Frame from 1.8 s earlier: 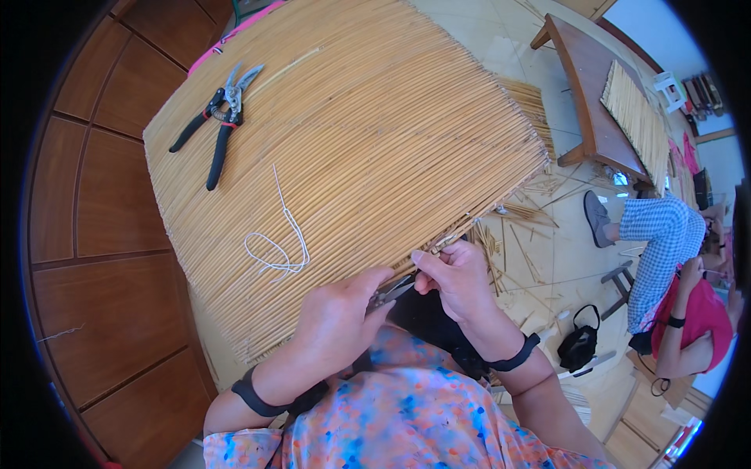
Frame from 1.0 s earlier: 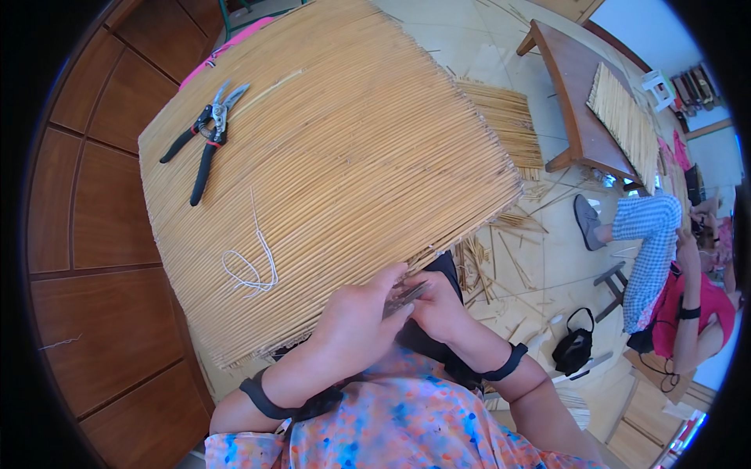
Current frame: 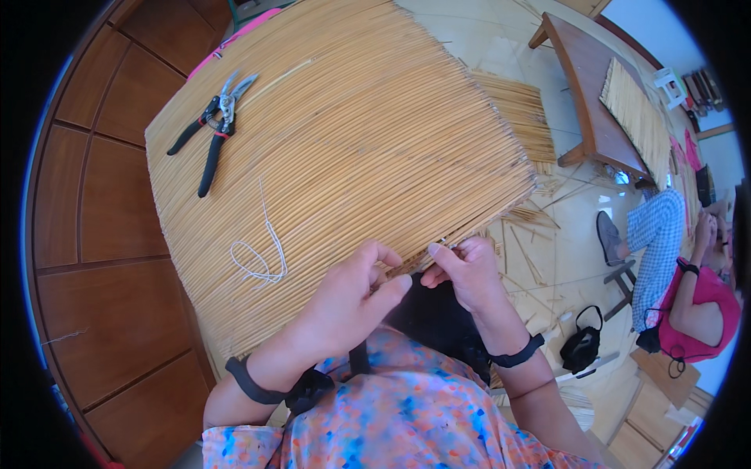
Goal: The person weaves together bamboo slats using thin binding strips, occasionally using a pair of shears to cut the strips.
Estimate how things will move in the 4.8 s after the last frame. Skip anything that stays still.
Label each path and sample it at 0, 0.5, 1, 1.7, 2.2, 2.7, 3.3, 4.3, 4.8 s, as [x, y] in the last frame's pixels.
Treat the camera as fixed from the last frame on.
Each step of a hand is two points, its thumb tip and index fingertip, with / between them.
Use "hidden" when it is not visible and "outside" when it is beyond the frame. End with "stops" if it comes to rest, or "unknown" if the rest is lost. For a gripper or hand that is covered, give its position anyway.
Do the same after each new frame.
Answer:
large woven bamboo slat mat: [332, 164] [343, 161] [345, 159] [343, 158] [341, 159] [339, 159] [343, 151] [343, 164] [354, 159]
small metal thread snips: [385, 279] hidden hidden hidden [413, 279] [422, 279] [421, 279] [431, 302] [436, 298]
left hand: [405, 287]/[392, 267] [414, 258]/[395, 267] [416, 253]/[405, 256] [427, 253]/[414, 258] [427, 288]/[419, 256] [424, 290]/[426, 248] [426, 295]/[427, 246] [430, 316]/[436, 266] [438, 310]/[449, 261]
right hand: [430, 242]/[422, 248] [423, 255]/[413, 250] [420, 256]/[411, 253] [418, 257]/[412, 258] [458, 223]/[446, 237] [452, 228]/[444, 227] [479, 205]/[475, 217] [480, 241]/[479, 242] [498, 231]/[493, 246]

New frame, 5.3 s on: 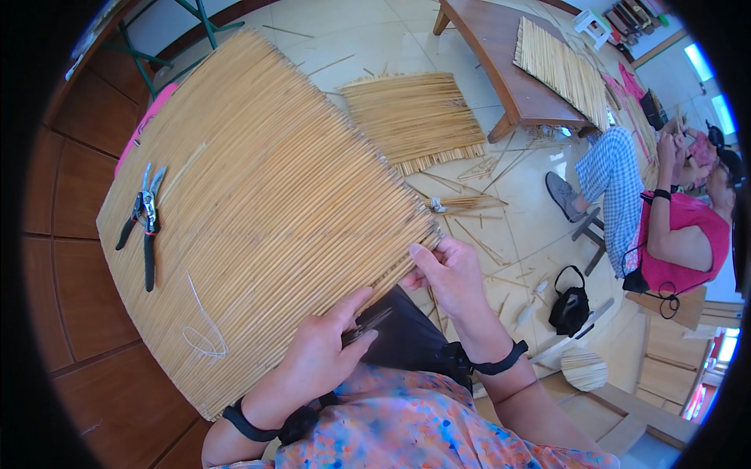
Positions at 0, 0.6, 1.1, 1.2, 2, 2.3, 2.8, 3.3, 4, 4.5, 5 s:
large woven bamboo slat mat: [258, 220] [264, 205] [266, 199] [264, 199] [261, 200] [260, 201] [262, 200] [262, 201] [256, 235] [252, 240] [256, 246]
small metal thread snips: [365, 326] hidden hidden hidden hidden hidden hidden hidden [373, 322] [347, 312] [319, 328]
left hand: [367, 336]/[365, 287] [408, 245]/[394, 254] [411, 237]/[392, 249] [414, 237]/[397, 248] [400, 252]/[383, 256] [415, 244]/[396, 250] [414, 236]/[397, 250] [402, 221]/[387, 232] [354, 328]/[362, 301] [360, 317]/[355, 294] [333, 339]/[311, 318]
right hand: [411, 244]/[406, 251] [403, 247]/[401, 251] [397, 245]/[394, 242] [397, 246]/[393, 241] [404, 248]/[396, 241] [402, 249]/[397, 243] [402, 245]/[401, 248] [406, 247]/[398, 244] [415, 250]/[405, 253] [387, 275]/[379, 275] [393, 274]/[382, 272]

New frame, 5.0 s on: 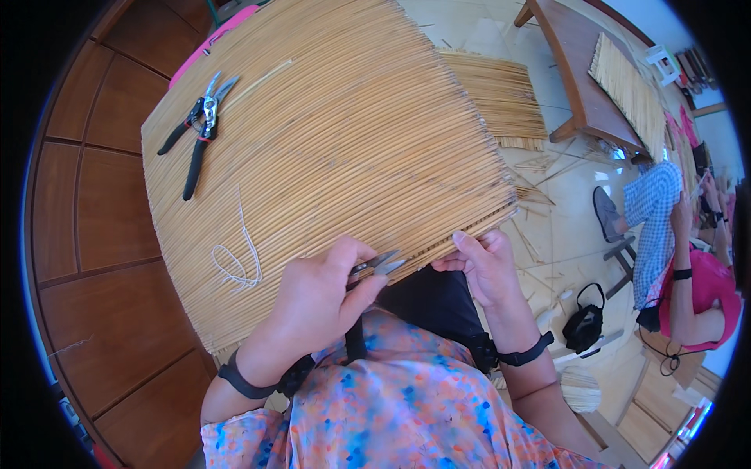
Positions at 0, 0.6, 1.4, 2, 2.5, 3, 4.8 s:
large woven bamboo slat mat: [324, 170] [321, 169] [317, 172] [322, 166] [324, 158] [325, 159] [308, 176]
small metal thread snips: [373, 267] [423, 279] [376, 272] [416, 281] [415, 290] [453, 269] [390, 307]
left hand: [385, 281]/[367, 254] [399, 274]/[400, 267] [382, 280]/[382, 260] [392, 279]/[395, 273] [391, 282]/[391, 284] [428, 267]/[436, 249] [370, 297]/[370, 284]
right hand: [455, 232]/[442, 228] [444, 237]/[436, 229] [431, 246]/[421, 237] [428, 253]/[422, 237] [463, 219]/[452, 226] [464, 222]/[450, 223] [483, 205]/[475, 201]

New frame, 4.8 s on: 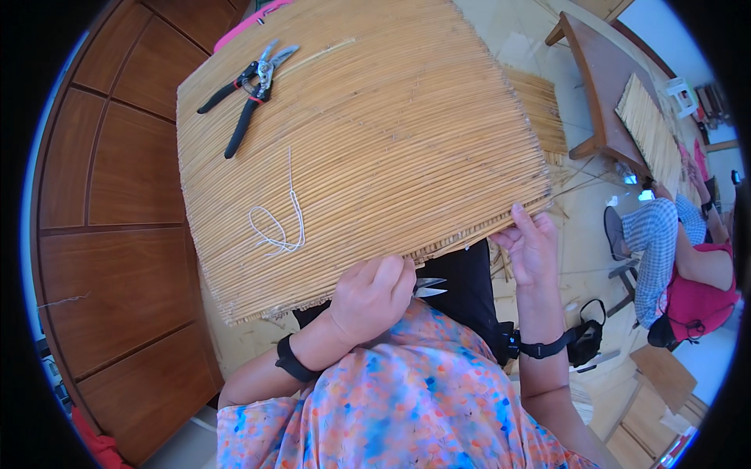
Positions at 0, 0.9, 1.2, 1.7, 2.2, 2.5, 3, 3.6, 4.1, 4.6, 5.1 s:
large woven bamboo slat mat: [358, 152] [357, 153] [357, 155] [341, 154] [344, 160] [344, 158] [342, 160] [335, 160] [329, 162] [325, 168] [354, 149]
small metal thread snips: [424, 287] [424, 291] [408, 291] [441, 299] [369, 303] [392, 301] [353, 307] [356, 307] [324, 322] [308, 322] [325, 311]
left hand: [405, 276]/[408, 263] [404, 279]/[404, 270] [392, 284]/[400, 263] [413, 288]/[419, 273] [350, 302]/[351, 283] [370, 290]/[369, 281] [337, 309]/[338, 288] [337, 304]/[337, 295] [314, 318]/[308, 304] [306, 321]/[297, 302] [312, 311]/[312, 296]
right hand: [516, 202]/[507, 198] [424, 253]/[422, 235] [426, 257]/[421, 233] [437, 256]/[434, 232] [439, 248]/[435, 230] [454, 235]/[449, 218] [462, 222]/[458, 211] [463, 236]/[451, 230] [386, 267]/[380, 268] [393, 266]/[382, 265] [385, 277]/[381, 272]

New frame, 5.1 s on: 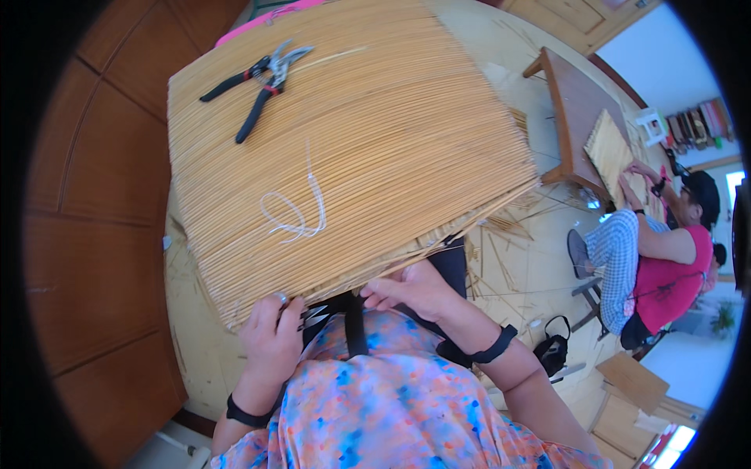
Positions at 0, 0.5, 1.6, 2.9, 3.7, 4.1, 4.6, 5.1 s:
large woven bamboo slat mat: [350, 158] [355, 152] [359, 148] [361, 135] [364, 125] [365, 124] [368, 127] [376, 124]
small metal thread snips: [310, 317] [306, 312] [301, 314] [474, 193] [499, 187] [498, 190] [497, 191] [496, 198]
left hand: [296, 317]/[298, 300] [286, 317]/[292, 306] [287, 315]/[290, 304] [465, 206]/[456, 193] [490, 196]/[483, 179] [489, 198]/[481, 184] [493, 199]/[483, 185] [493, 206]/[486, 192]
right hand: [371, 284]/[365, 280] [495, 197]/[480, 212] [485, 197]/[483, 201] [506, 184]/[501, 191] [501, 188]/[495, 201] [503, 187]/[496, 195] [503, 193]/[496, 202] [514, 198]/[508, 211]

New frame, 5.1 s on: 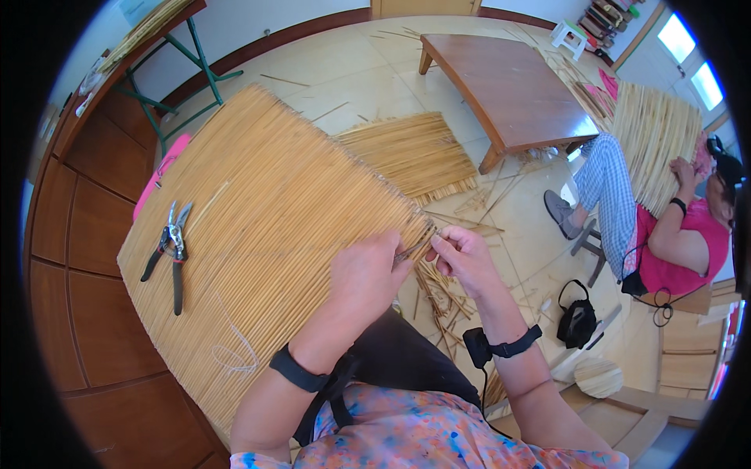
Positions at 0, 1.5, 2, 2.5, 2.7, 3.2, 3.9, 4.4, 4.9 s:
large woven bamboo slat mat: [265, 246] [284, 257] stops
small metal thread snips: [405, 253] [420, 293] [424, 288] [427, 276] [425, 294] [426, 296] [418, 312] [402, 307] [408, 283]
left hand: [406, 263]/[391, 255] [421, 299]/[411, 295] [418, 295]/[414, 289] [426, 286]/[420, 276] [421, 302]/[411, 291] [422, 311]/[413, 301] [399, 324]/[407, 298] [392, 320]/[397, 297] [408, 294]/[398, 280]
right hand: [430, 237]/[431, 252] [413, 298]/[417, 295] [413, 298]/[417, 295] [414, 295]/[415, 296] [413, 297]/[417, 298] [414, 300]/[418, 294] [427, 293]/[418, 287] [415, 291]/[416, 289] [415, 296]/[420, 289]

